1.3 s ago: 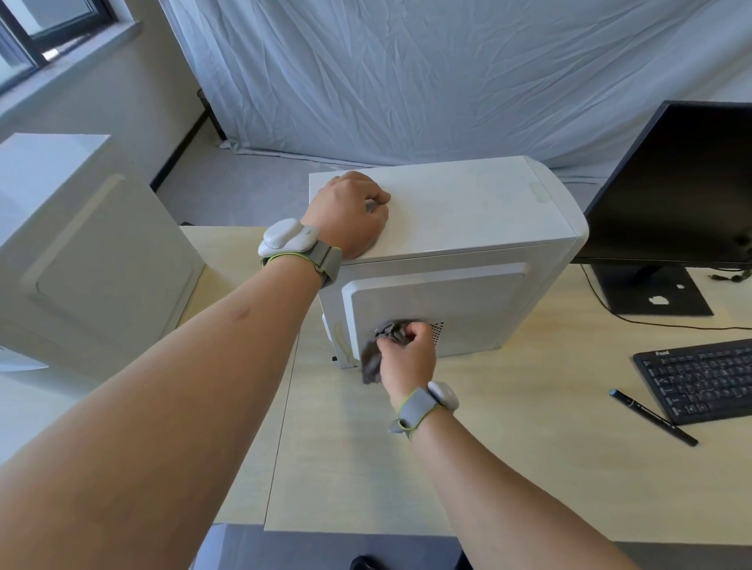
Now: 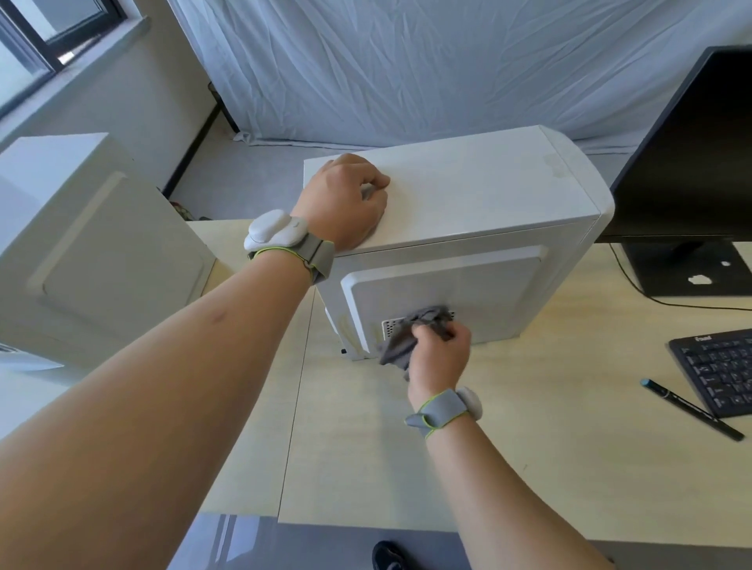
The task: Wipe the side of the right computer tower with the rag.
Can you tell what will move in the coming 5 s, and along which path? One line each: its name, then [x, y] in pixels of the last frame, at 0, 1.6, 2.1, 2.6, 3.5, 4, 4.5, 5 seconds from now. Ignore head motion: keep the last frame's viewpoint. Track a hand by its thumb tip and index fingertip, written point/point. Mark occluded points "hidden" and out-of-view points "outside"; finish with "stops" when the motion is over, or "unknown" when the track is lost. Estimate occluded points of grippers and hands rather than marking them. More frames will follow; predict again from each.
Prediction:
dark gray rag: [414, 333] [362, 367] [411, 348] [413, 349] [380, 360] [461, 329] [431, 349] [476, 292]
right hand: [419, 324]/[435, 322] [376, 339]/[372, 347] [417, 342]/[421, 336] [413, 351]/[417, 346] [390, 352]/[388, 349] [468, 327]/[466, 314] [429, 348]/[429, 342] [480, 270]/[469, 285]

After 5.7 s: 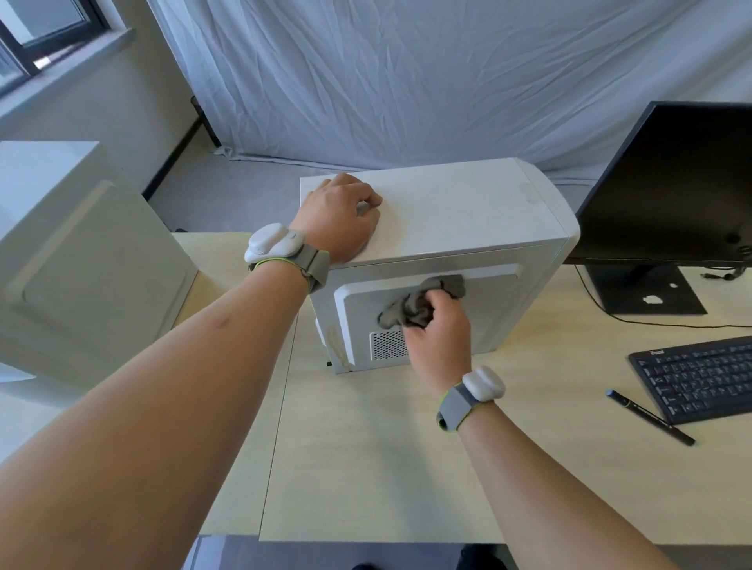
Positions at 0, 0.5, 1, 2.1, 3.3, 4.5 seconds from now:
dark gray rag: [417, 302] [462, 273] [441, 328] [396, 368] [439, 358] [349, 400]
right hand: [416, 325]/[416, 312] [449, 286]/[469, 268] [436, 343]/[431, 324] [399, 369]/[401, 358] [424, 353]/[429, 355] [369, 369]/[357, 377]

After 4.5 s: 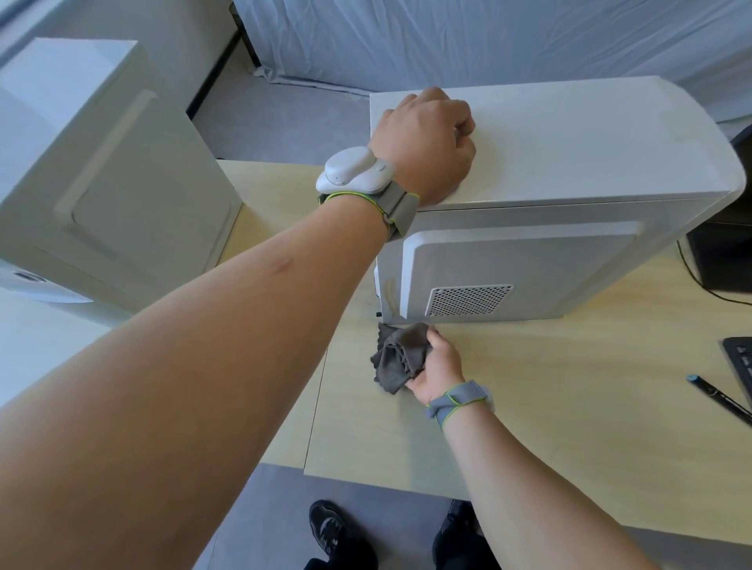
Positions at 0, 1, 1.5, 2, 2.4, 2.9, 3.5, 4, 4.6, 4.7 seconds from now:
dark gray rag: [399, 355] [391, 284] [398, 375] [395, 321] [428, 281] [571, 310] [511, 273] [538, 318] [369, 311] [372, 299]
right hand: [423, 326]/[409, 332] [397, 287]/[396, 263] [425, 336]/[405, 341] [390, 327]/[386, 326] [445, 280]/[439, 258] [582, 305]/[581, 283] [530, 261]/[543, 244] [573, 297]/[577, 300] [392, 321]/[391, 298] [395, 313]/[396, 285]

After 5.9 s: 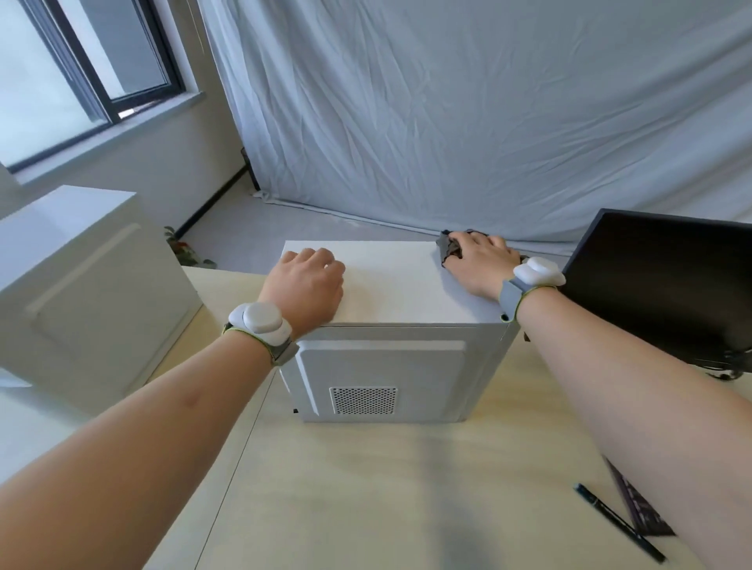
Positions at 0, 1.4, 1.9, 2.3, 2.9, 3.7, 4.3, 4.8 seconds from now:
dark gray rag: [450, 246] [514, 383] [379, 242] [380, 228] [506, 275] [396, 302] [310, 350] [390, 367]
white computer tower: [396, 327] [402, 373] [405, 375] [405, 367] [408, 349] [383, 358] [385, 365] [385, 365]
left hand: [333, 277]/[330, 278] [346, 291]/[341, 298] [373, 310]/[330, 307] [386, 302]/[324, 292] [389, 262]/[380, 234] [290, 289]/[289, 280] [288, 300]/[318, 281] [292, 304]/[319, 283]
right hand: [453, 254]/[454, 237] [470, 287]/[491, 312] [392, 246]/[384, 234] [386, 228]/[392, 222] [508, 287]/[532, 279] [406, 304]/[410, 305] [306, 368]/[305, 354] [399, 382]/[388, 355]

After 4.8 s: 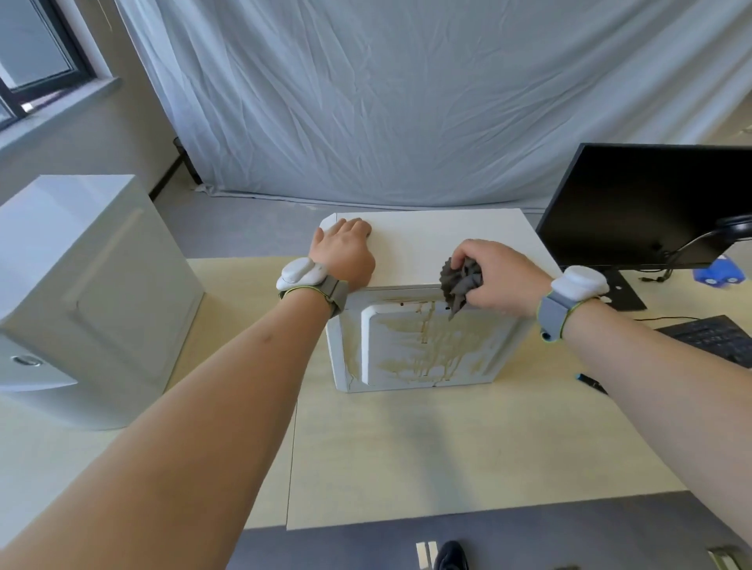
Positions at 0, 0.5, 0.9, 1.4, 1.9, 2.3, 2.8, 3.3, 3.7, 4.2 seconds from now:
dark gray rag: [459, 283] [399, 289] [459, 281] [440, 290] [377, 295] [412, 294] [401, 298] [392, 297] [468, 288] [416, 281]
left hand: [352, 251]/[367, 231] [354, 250]/[368, 229] [352, 241]/[368, 228] [352, 232]/[365, 223] [358, 234]/[369, 227] stops
right hand: [469, 293]/[456, 274] [409, 298]/[397, 283] [473, 282]/[462, 271] [455, 297]/[438, 280] [391, 303]/[378, 283] [430, 303]/[407, 278] [420, 304]/[397, 282] [410, 287]/[395, 283] [466, 314]/[442, 300] [389, 306]/[376, 301]

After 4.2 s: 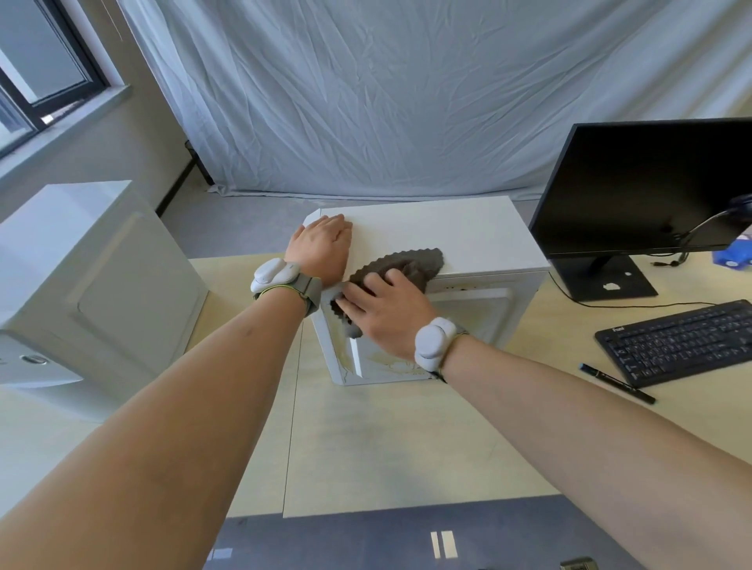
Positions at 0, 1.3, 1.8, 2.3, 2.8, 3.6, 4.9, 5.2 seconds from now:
dark gray rag: [394, 274] [478, 289] [502, 305] [429, 316] [384, 302] [523, 297] [525, 371] [487, 367]
left hand: [342, 226]/[345, 231] [351, 251]/[379, 229] [347, 255]/[379, 230] [349, 253]/[381, 226] [346, 252]/[377, 222] [450, 232]/[445, 219] [451, 231]/[429, 220] [451, 231]/[429, 220]
right hand: [365, 300]/[356, 296] [479, 285]/[479, 285] [528, 296]/[543, 283] [439, 300]/[443, 287] [383, 304]/[386, 298] [534, 284]/[536, 276] [534, 342]/[539, 343] [492, 351]/[489, 350]

